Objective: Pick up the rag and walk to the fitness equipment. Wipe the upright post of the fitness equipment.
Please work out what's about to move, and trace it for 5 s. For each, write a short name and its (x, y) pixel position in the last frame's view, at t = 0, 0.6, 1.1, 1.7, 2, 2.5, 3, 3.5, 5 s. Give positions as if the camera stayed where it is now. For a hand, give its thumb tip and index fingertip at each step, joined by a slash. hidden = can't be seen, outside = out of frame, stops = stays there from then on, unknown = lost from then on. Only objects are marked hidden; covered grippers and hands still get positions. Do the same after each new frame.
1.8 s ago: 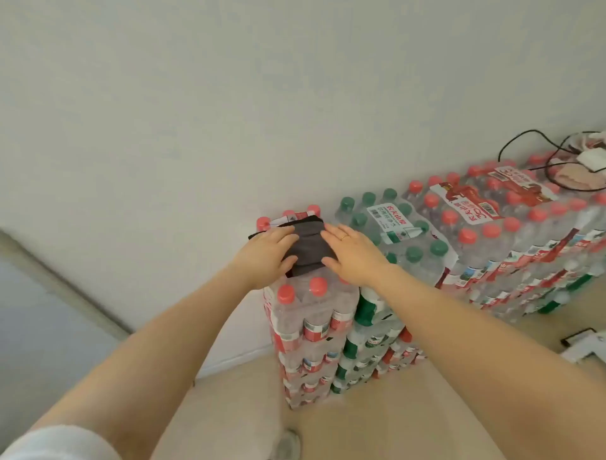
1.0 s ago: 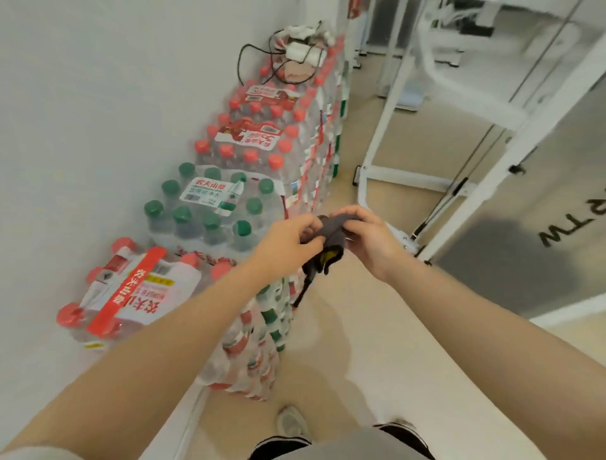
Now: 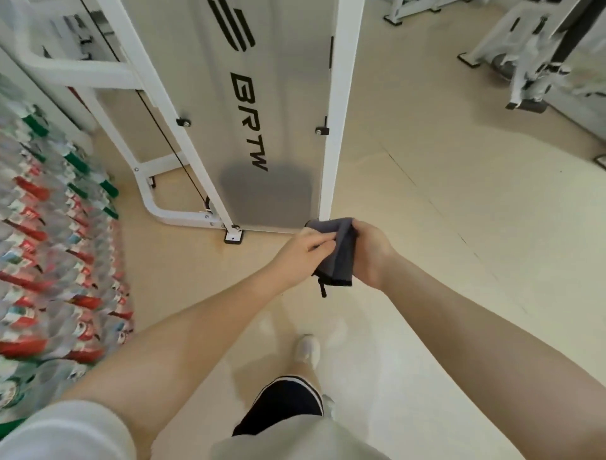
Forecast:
dark gray rag with black trim: (336, 249) (374, 161) (390, 133) (350, 175) (335, 199) (331, 218) (331, 210) (328, 223) (330, 214)
left hand: (329, 242)/(344, 243) (345, 153)/(349, 157) (352, 152)/(350, 154) (341, 197)/(324, 204) (331, 212)/(318, 211) (328, 223)/(329, 224) (327, 223)/(329, 223) (327, 223)/(328, 225) (339, 218)/(323, 209)
right hand: (351, 225)/(322, 232) (379, 139)/(374, 146) (386, 118)/(381, 125) (348, 165)/(342, 166) (333, 193)/(327, 191) (334, 220)/(323, 214) (333, 210)/(324, 202) (328, 224)/(322, 217) (330, 220)/(325, 204)

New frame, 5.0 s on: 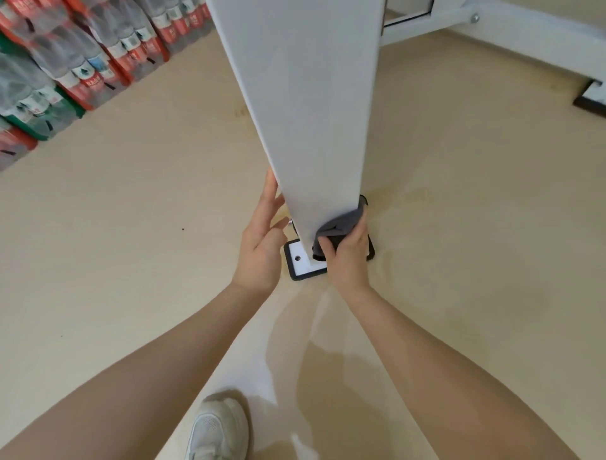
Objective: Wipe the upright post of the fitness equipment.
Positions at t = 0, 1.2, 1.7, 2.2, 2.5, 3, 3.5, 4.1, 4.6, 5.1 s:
dark gray rag with black trim: (338, 229) hidden (310, 199) (330, 153) (316, 135) outside hidden hidden hidden hidden

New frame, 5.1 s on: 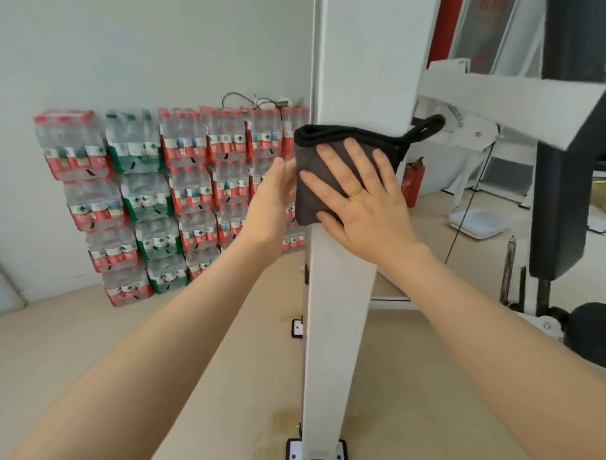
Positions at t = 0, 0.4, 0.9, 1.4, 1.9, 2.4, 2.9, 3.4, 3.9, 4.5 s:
dark gray rag with black trim: (343, 171) (374, 100) outside outside outside outside hidden hidden hidden outside
left hand: (282, 161)/(316, 152) outside/(336, 20) outside outside outside outside unknown
right hand: (320, 200)/(309, 161) (359, 135)/(337, 89) outside outside outside outside unknown

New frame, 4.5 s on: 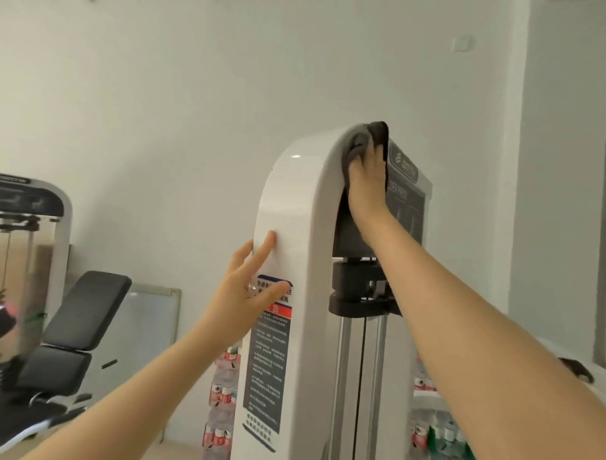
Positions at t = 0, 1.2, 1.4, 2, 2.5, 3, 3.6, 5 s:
dark gray rag with black trim: (365, 149) (291, 448) (296, 395) outside outside outside outside outside
left hand: (286, 282)/(273, 231) outside/(243, 418) (254, 459)/(239, 427) outside outside outside outside outside
right hand: (353, 150)/(370, 130) outside/(283, 433) (272, 431)/(287, 382) outside outside outside outside outside

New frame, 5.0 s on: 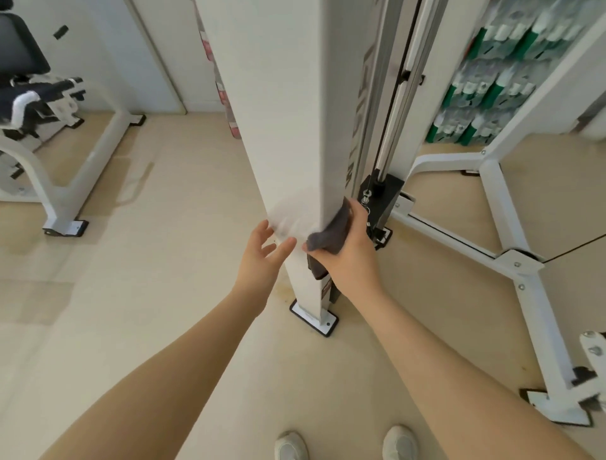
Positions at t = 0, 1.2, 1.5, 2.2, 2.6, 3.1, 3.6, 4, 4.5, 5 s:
dark gray rag with black trim: (329, 235) (325, 299) (326, 299) (323, 304) (322, 306) (323, 309) (324, 316) (325, 302) (324, 286) (342, 291)
left hand: (293, 235)/(271, 217) (310, 294)/(296, 277) (308, 292)/(294, 279) (309, 295)/(293, 276) (306, 298)/(296, 286) (306, 299)/(301, 292) (306, 299)/(300, 291) (309, 301)/(292, 288) (317, 306)/(298, 289) (325, 315)/(316, 298)
right hand: (300, 244)/(334, 194) (309, 304)/(322, 286) (313, 305)/(328, 282) (311, 305)/(327, 286) (310, 309)/(327, 292) (312, 312)/(325, 293) (319, 319)/(322, 302) (313, 307)/(325, 284) (310, 296)/(332, 269) (339, 292)/(337, 282)

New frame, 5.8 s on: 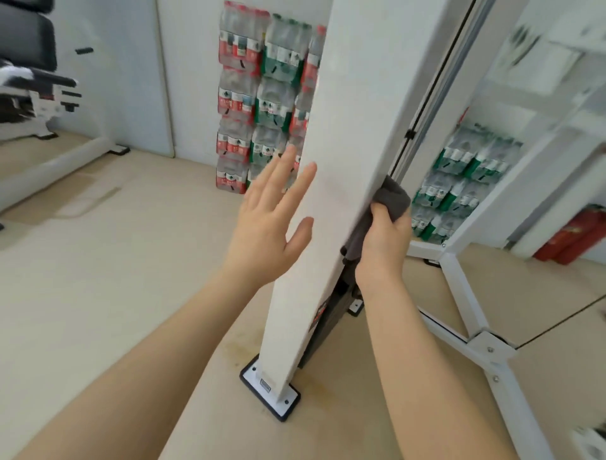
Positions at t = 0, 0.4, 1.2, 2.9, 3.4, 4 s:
dark gray rag with black trim: (379, 211) outside outside outside outside outside
left hand: (307, 213)/(308, 164) outside unknown
right hand: (374, 200)/(380, 183) outside outside outside outside outside

